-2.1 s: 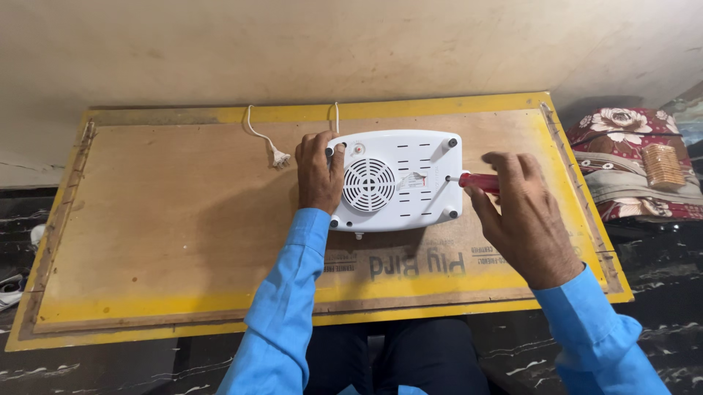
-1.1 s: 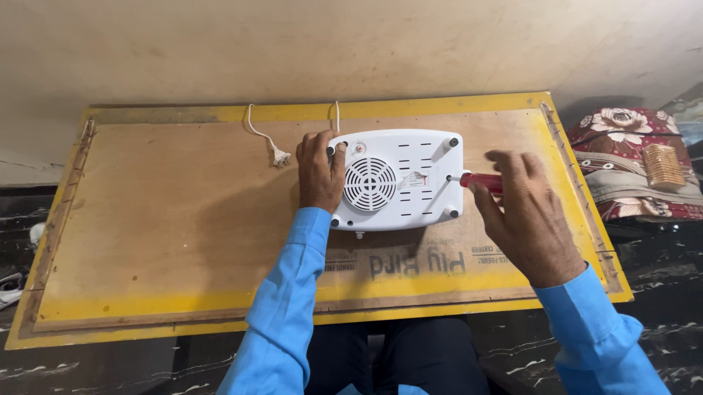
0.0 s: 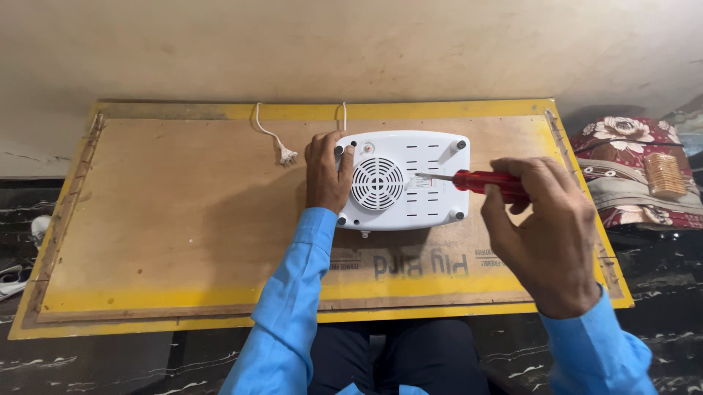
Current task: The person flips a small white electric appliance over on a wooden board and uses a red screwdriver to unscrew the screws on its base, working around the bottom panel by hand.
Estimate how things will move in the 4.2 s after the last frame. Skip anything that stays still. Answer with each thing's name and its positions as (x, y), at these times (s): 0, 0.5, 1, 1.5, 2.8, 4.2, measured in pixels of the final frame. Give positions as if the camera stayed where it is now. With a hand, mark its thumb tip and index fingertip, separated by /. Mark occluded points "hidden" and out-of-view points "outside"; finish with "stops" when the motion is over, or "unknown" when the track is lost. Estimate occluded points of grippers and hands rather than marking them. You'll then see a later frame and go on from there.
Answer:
red-handled screwdriver: (471, 181) (415, 154) (391, 144) (364, 141) stops
right hand: (491, 191)/(496, 165) (431, 161)/(433, 137) (404, 150)/(404, 130) (366, 147)/(366, 133) (357, 146)/(363, 139) (359, 168)/(362, 122)

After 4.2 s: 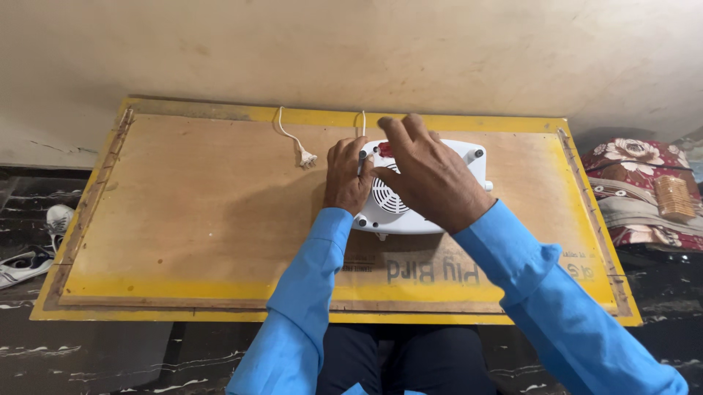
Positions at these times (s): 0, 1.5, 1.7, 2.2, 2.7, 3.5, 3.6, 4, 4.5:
red-handled screwdriver: (386, 149) (385, 152) (403, 158) (423, 233) (414, 231) (382, 231) (385, 231) (382, 237) (378, 234)
right hand: (381, 172)/(388, 129) (397, 157)/(389, 147) (412, 167)/(419, 158) (435, 240)/(442, 229) (425, 241)/(430, 229) (382, 258)/(384, 236) (382, 259)/(385, 233) (393, 270)/(380, 250) (386, 275)/(376, 253)

